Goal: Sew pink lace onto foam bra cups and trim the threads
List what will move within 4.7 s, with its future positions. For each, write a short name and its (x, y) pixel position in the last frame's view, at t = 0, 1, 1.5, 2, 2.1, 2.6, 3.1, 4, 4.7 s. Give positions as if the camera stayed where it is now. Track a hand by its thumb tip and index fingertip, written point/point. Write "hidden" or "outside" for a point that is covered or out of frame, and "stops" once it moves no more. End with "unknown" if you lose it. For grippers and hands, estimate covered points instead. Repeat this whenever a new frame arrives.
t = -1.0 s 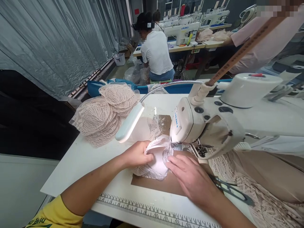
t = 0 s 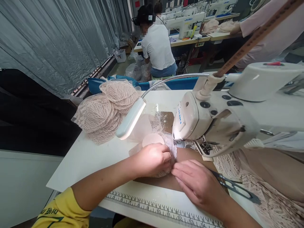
left hand: (172, 163)/(171, 161) (171, 156)/(169, 161) (171, 164)/(173, 163) (172, 169)/(175, 165) (172, 169)/(175, 165) (172, 160)/(177, 152) (172, 157)/(174, 149) (169, 153)/(175, 147) (168, 148)/(172, 143)
right hand: (180, 175)/(172, 174) (180, 159)/(172, 153) (182, 171)/(170, 166) (185, 164)/(175, 158) (186, 164)/(174, 158) (185, 164)/(173, 157) (185, 160)/(174, 152) (187, 157)/(175, 148) (185, 156)/(174, 148)

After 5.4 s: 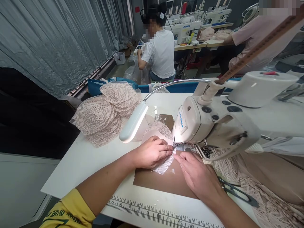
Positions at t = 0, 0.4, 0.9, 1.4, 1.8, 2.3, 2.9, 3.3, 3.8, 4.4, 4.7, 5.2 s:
pink foam bra cup with lace: (158, 148) (158, 146) (158, 146) (158, 146) (158, 145) (158, 144) (158, 143) (158, 143) (158, 142) (159, 140) (158, 140) (157, 139)
left hand: (168, 159)/(175, 154) (165, 158)/(174, 154) (169, 162)/(173, 154) (170, 163)/(176, 154) (172, 162)/(176, 151) (168, 164)/(171, 159) (166, 169)/(172, 165) (165, 170)/(172, 167) (168, 163)/(175, 159) (169, 158)/(175, 151) (171, 159)/(175, 152) (169, 154)/(175, 150)
right hand: (185, 162)/(173, 154) (184, 161)/(174, 154) (185, 163)/(173, 157) (180, 169)/(171, 166) (183, 164)/(173, 159) (177, 172)/(171, 167) (175, 178)/(169, 172) (181, 174)/(173, 170) (183, 173)/(171, 169) (184, 171)/(173, 168) (187, 167)/(173, 161) (188, 160)/(175, 150)

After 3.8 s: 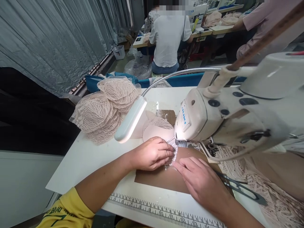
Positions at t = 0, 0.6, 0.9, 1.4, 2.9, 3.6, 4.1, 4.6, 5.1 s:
pink foam bra cup with lace: (159, 139) (160, 137) (160, 136) (158, 135) (154, 142) (155, 140) (154, 137) (150, 139) (154, 146)
left hand: (170, 161)/(177, 156) (171, 155)/(177, 148) (173, 156)/(178, 149) (171, 151)/(178, 147) (174, 160)/(177, 151) (162, 166)/(174, 155) (165, 148)/(159, 153) (162, 143)/(155, 148) (161, 172)/(164, 156)
right hand: (186, 170)/(173, 166) (187, 169)/(175, 166) (190, 164)/(176, 158) (191, 157)/(178, 147) (189, 158)/(179, 148) (190, 157)/(180, 148) (184, 158)/(178, 146) (163, 157)/(164, 145) (176, 180)/(173, 181)

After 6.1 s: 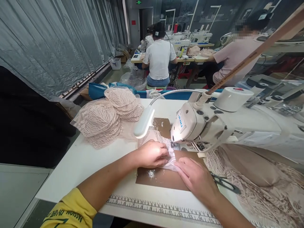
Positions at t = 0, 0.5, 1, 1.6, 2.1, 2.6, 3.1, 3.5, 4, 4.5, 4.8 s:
pink foam bra cup with lace: (156, 147) (156, 144) (155, 143) (155, 138) (155, 134) (151, 144) (160, 173) (158, 179) (158, 185) (158, 186) (160, 186)
dark metal thread snips: (222, 182) (222, 182) (222, 182) (222, 182) (222, 182) (211, 178) (211, 173) (214, 175) (183, 163) (175, 162) (176, 161)
left hand: (167, 162)/(167, 158) (168, 159)/(173, 152) (167, 158)/(173, 151) (164, 152)/(170, 148) (166, 150)/(168, 142) (159, 155)/(162, 157) (164, 156)/(166, 138) (164, 156)/(164, 153) (166, 161)/(164, 159) (168, 163)/(163, 164) (168, 161)/(165, 163)
right hand: (180, 166)/(175, 166) (181, 164)/(174, 164) (179, 163)/(172, 158) (177, 161)/(172, 155) (177, 161)/(173, 154) (209, 179)/(202, 169) (221, 179)/(207, 172) (217, 185)/(207, 167) (175, 164)/(170, 155) (169, 162)/(166, 158) (172, 159)/(167, 158)

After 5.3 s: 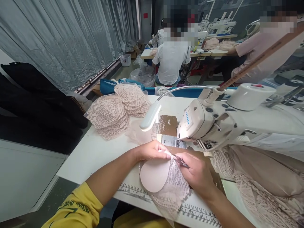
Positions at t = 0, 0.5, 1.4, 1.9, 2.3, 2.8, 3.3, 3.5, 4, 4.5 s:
pink foam bra cup with lace: (162, 182) (163, 184) (162, 182) (162, 183) (162, 184) (162, 187) (172, 189) (173, 192) (176, 200) (175, 198)
dark metal thread snips: (181, 162) (184, 157) (182, 164) (182, 163) (178, 163) (178, 163) (190, 158) (186, 159) (187, 170) (188, 168)
left hand: (173, 158)/(172, 160) (176, 163)/(169, 164) (173, 161)/(173, 161) (172, 161)/(173, 159) (174, 164)/(170, 165) (171, 167)/(174, 163) (164, 164)/(172, 157) (168, 166)/(175, 155) (163, 171)/(165, 165) (174, 167)/(172, 166)
right hand: (178, 159)/(174, 162) (175, 152)/(177, 160) (177, 162)/(173, 159) (177, 162)/(173, 161) (173, 163)/(170, 162) (171, 163)/(168, 153) (181, 154)/(188, 164) (177, 157)/(180, 159) (178, 167)/(176, 171) (181, 166)/(173, 155)

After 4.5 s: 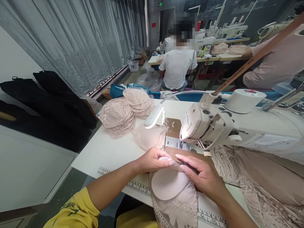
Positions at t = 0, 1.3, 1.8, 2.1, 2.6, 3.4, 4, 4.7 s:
pink foam bra cup with lace: (174, 191) (194, 198) stops
pink foam bra cup with lace: (149, 136) (151, 157) (152, 165) (153, 169) (154, 171) (156, 174) (155, 172) (156, 171)
dark metal thread snips: (188, 166) (196, 170) (180, 159) (181, 159) (176, 157) (178, 156) (177, 158) (182, 155)
left hand: (174, 165)/(173, 165) (162, 147)/(159, 146) (164, 150)/(165, 148) (169, 157)/(168, 152) (171, 159)/(168, 159) (174, 163)/(168, 163) (160, 156)/(161, 154) (172, 159)/(170, 158)
right hand: (181, 165)/(175, 155) (191, 169)/(188, 172) (170, 157)/(170, 162) (172, 157)/(171, 161) (174, 158)/(169, 152) (173, 154)/(171, 153) (170, 158)/(169, 159) (180, 153)/(174, 150)

